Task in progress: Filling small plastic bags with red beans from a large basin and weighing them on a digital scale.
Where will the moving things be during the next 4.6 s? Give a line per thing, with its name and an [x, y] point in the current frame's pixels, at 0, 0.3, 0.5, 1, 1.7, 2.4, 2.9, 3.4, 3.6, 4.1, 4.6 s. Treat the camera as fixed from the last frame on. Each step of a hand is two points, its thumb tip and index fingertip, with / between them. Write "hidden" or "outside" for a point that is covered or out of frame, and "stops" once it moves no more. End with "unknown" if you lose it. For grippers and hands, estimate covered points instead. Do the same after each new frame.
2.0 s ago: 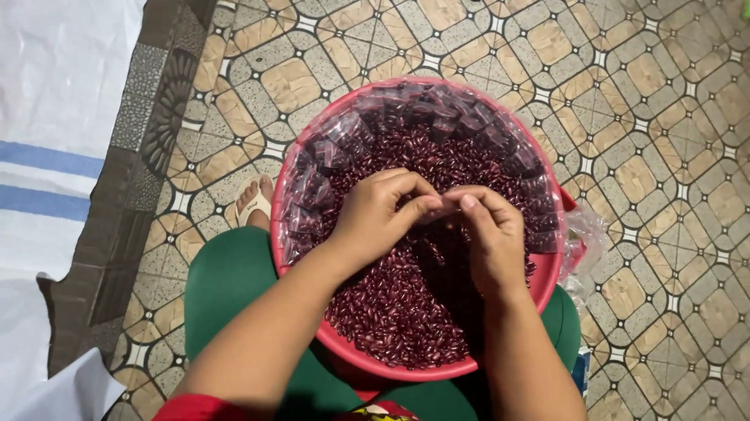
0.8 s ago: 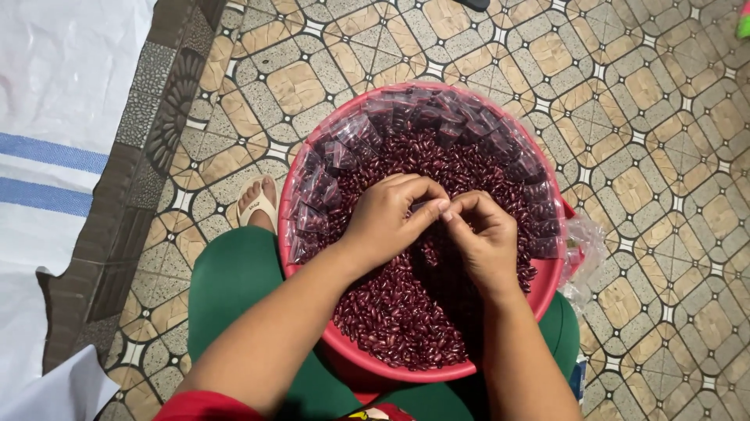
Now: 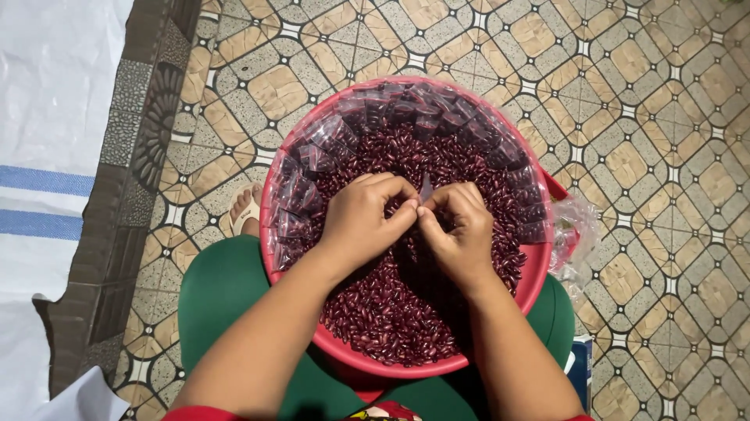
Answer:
small clear plastic bag: [424, 194] [419, 209] [419, 208] [426, 209] [424, 223] [429, 222] [428, 215] [425, 212] [423, 214] [400, 180] [402, 183]
left hand: [412, 207]/[410, 208] [409, 211]/[405, 211] [410, 211]/[405, 212] [416, 220]/[432, 184] [425, 216]/[428, 203] [421, 220]/[428, 201] [423, 214]/[425, 197] [419, 217]/[425, 193] [420, 215]/[423, 195] [412, 193]/[402, 168] [415, 195]/[406, 173]
right hand: [419, 207]/[427, 213] [424, 205]/[432, 214] [424, 203]/[431, 209] [431, 204]/[432, 206] [424, 221]/[424, 215] [431, 219]/[432, 222] [432, 207]/[428, 213] [431, 206]/[428, 212] [430, 207]/[425, 211] [389, 257]/[398, 209] [431, 224]/[422, 228]

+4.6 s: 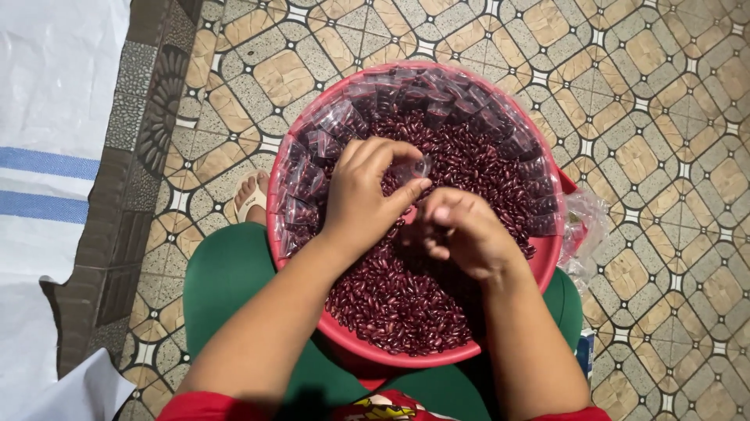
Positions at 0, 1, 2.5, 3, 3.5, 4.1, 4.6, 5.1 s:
small clear plastic bag: [411, 171] [438, 217] [426, 188] [423, 188] [430, 198] [430, 201] [432, 196] [431, 205]
left hand: [425, 184]/[416, 161] [440, 232]/[441, 207] [436, 199]/[431, 173] [424, 196]/[426, 170] [422, 176]/[435, 200] [431, 179]/[439, 194] [425, 174]/[432, 207] [434, 184]/[440, 212]
right hand: [439, 214]/[430, 218] [526, 165]/[514, 205] [502, 185]/[486, 216] [432, 189]/[434, 187] [438, 192]/[440, 194] [426, 199]/[435, 186] [426, 196]/[439, 185] [424, 195]/[432, 197]

